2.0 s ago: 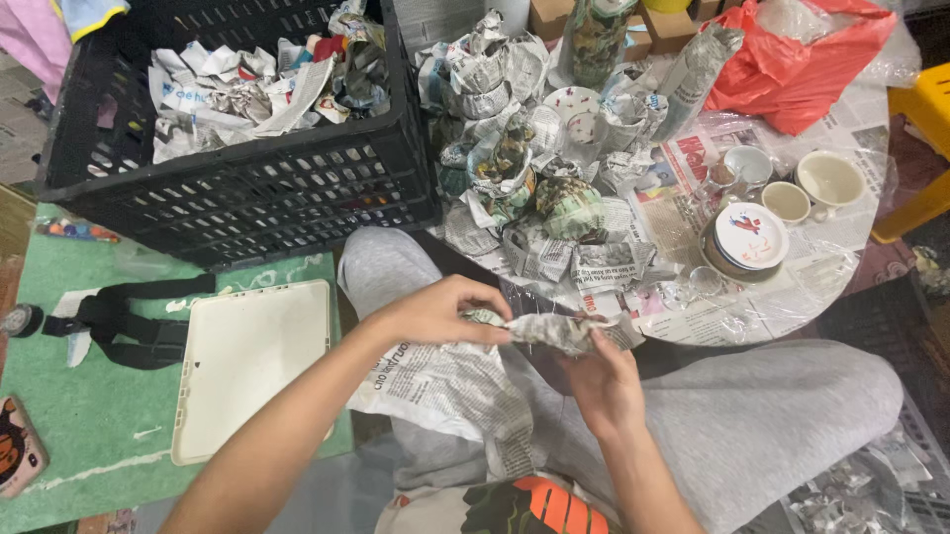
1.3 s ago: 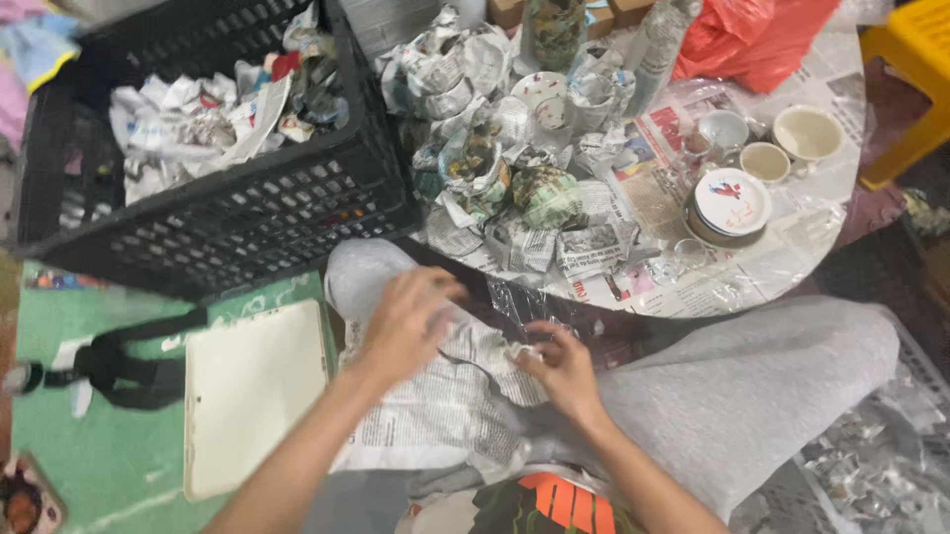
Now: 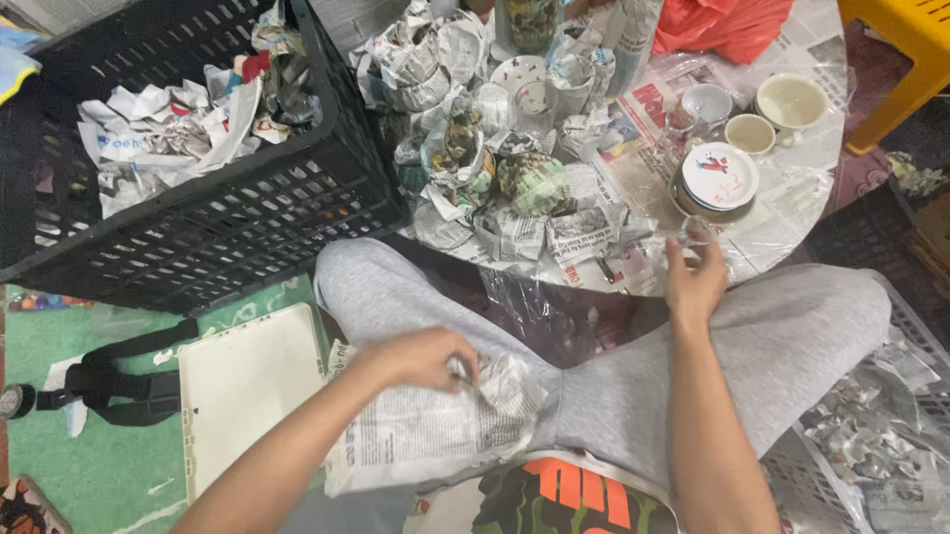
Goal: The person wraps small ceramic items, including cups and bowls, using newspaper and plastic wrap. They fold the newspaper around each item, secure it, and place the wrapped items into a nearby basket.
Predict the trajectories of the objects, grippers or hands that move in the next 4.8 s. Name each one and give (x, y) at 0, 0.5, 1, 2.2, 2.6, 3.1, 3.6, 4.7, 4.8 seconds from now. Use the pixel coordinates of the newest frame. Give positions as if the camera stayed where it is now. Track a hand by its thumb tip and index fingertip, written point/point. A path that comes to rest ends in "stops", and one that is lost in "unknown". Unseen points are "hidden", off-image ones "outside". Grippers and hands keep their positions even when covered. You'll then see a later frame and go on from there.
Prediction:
newspaper sheet with green picture: (438, 412) (440, 327) (432, 346) (425, 351) (431, 346) (421, 350) (429, 346) (423, 355) (423, 357)
small clear glass: (693, 237) (460, 334) (432, 370) hidden hidden hidden hidden hidden hidden
left hand: (457, 393)/(476, 380) (420, 301)/(415, 280) (389, 344)/(394, 309) (426, 390)/(402, 352) (420, 375)/(393, 356) (421, 386)/(401, 371) (418, 381)/(409, 371) (438, 416)/(401, 381) (442, 401)/(399, 373)
right hand: (671, 237)/(691, 225) (473, 356)/(470, 316) (441, 392)/(431, 366) (443, 389)/(428, 365) (474, 396)/(460, 361) (445, 360)/(443, 342) (446, 356)/(473, 314) (467, 361)/(455, 337) (466, 362)/(453, 340)

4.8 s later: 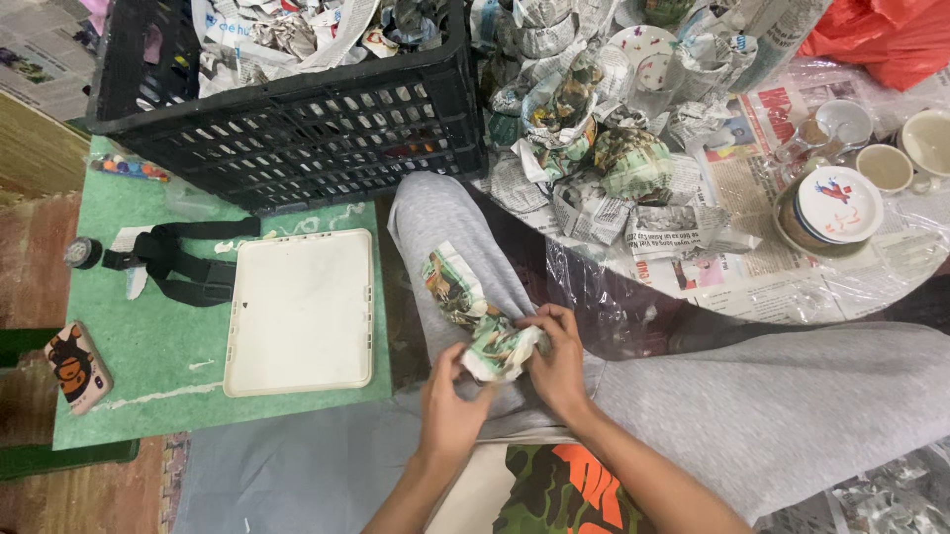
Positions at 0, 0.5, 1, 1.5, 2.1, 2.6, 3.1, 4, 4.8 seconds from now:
newspaper sheet with green picture: (490, 332) (501, 353) (502, 354) (510, 366) (542, 375) (535, 366) (606, 359) (612, 338) (604, 351)
left hand: (501, 382)/(467, 342) (489, 361)/(474, 334) (487, 367)/(486, 352) (489, 367)/(494, 349) (514, 371)/(517, 357) (514, 371)/(522, 355) (576, 354)/(590, 345) (596, 343)/(603, 326) (597, 350)/(606, 340)
right hand: (528, 349)/(522, 324) (517, 353)/(528, 342) (512, 369)/(515, 334) (529, 396)/(514, 346) (548, 365)/(542, 362) (557, 352)/(547, 348) (643, 392)/(643, 336) (646, 359)/(644, 339) (639, 364)/(628, 337)

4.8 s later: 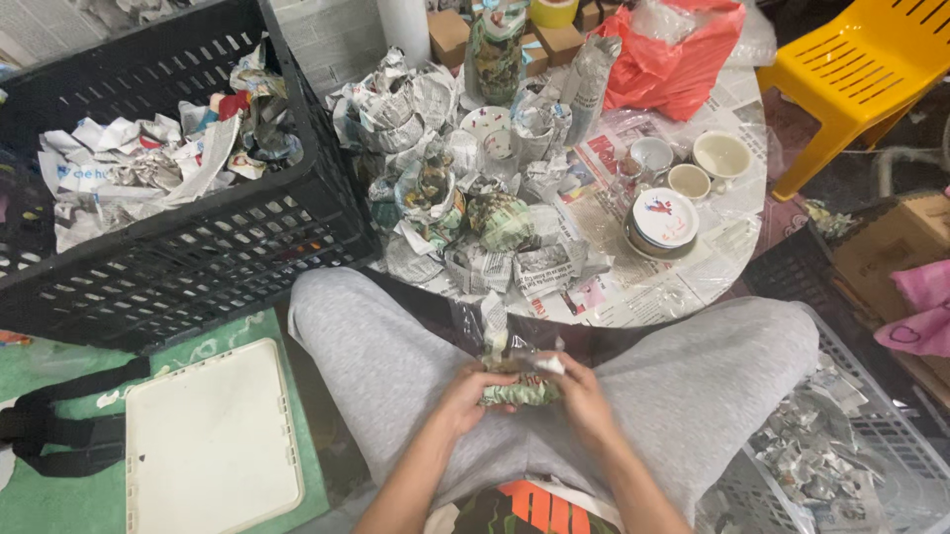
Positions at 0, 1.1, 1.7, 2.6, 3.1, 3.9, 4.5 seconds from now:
right hand: (549, 378)/(534, 357) (528, 383)/(531, 361) (523, 387)/(522, 365) (513, 400)/(522, 363) (525, 383)/(529, 370) (515, 400)/(520, 367) (537, 366)/(534, 367)

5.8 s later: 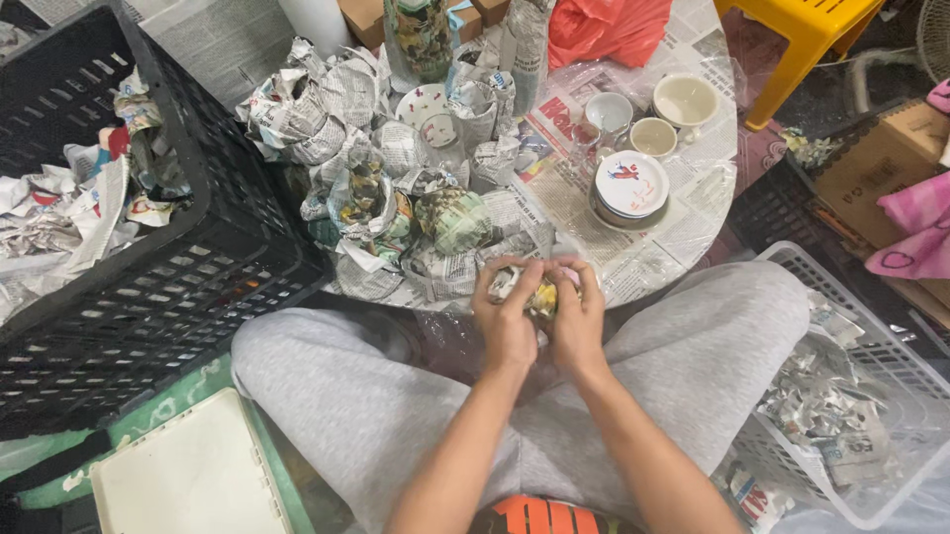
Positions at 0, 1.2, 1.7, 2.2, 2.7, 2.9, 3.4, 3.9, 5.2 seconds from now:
newspaper sheet with green picture: (531, 291) (526, 242) (533, 221) (528, 170) (532, 195) (515, 200) (511, 185) hidden (491, 163)
left hand: (536, 271)/(521, 267) (547, 186)/(526, 197) (507, 86)/(491, 98) (554, 77)/(536, 78) (543, 144)/(522, 119) (508, 147)/(500, 125) (540, 133)/(534, 97) (820, 299)/(857, 268) (888, 357)/(905, 338)
right hand: (558, 273)/(552, 267) (542, 218)/(521, 222) (552, 178)/(543, 174) (554, 130)/(538, 133) (521, 166)/(519, 155) (512, 165)/(517, 140) (549, 158)/(552, 139) (760, 312)/(785, 280) outside

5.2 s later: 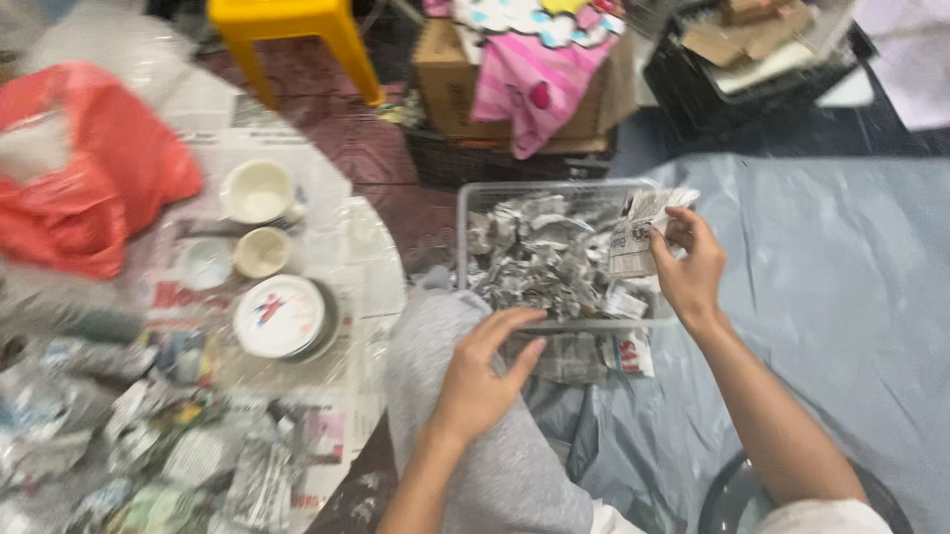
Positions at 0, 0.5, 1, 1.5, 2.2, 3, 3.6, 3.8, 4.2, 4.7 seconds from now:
newspaper sheet with blue headline: (641, 233) outside outside outside outside outside outside outside outside outside
small clear glass: (187, 338) (187, 338) (187, 338) (187, 338) (187, 338) hidden hidden hidden (163, 408) outside
left hand: (539, 349)/(537, 313) outside outside outside outside outside outside outside outside outside
right hand: (651, 232)/(667, 209) outside outside outside outside (189, 475)/(154, 441) (192, 378)/(180, 358) (186, 390)/(168, 370) (122, 442)/(116, 424) outside

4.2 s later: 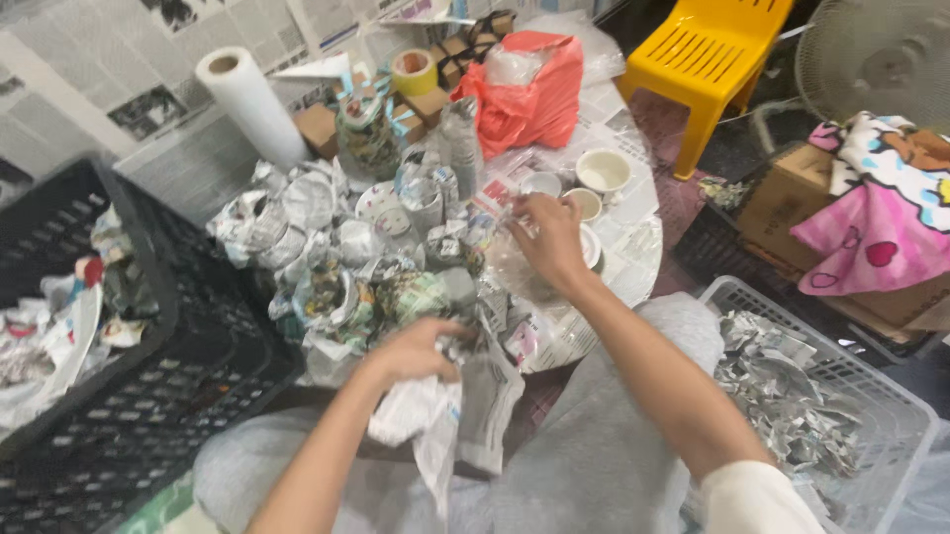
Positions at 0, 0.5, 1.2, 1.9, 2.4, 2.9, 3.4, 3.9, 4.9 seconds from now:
newspaper sheet with blue headline: (445, 403) (433, 359) (316, 507) (300, 490) (284, 503) (307, 500) (310, 489) (309, 499) (256, 496)
small clear glass: (520, 230) (423, 439) (307, 503) outside hidden hidden hidden hidden hidden
left hand: (453, 380)/(468, 342) (439, 355)/(438, 324) (283, 508)/(227, 466) outside/(265, 533) outside outside outside outside (288, 526)/(251, 528)
right hand: (508, 225)/(516, 214) (419, 424)/(416, 406) outside/(285, 499) outside outside/(287, 528) outside/(304, 520) outside/(316, 509) (374, 453)/(378, 423) (330, 520)/(320, 507)

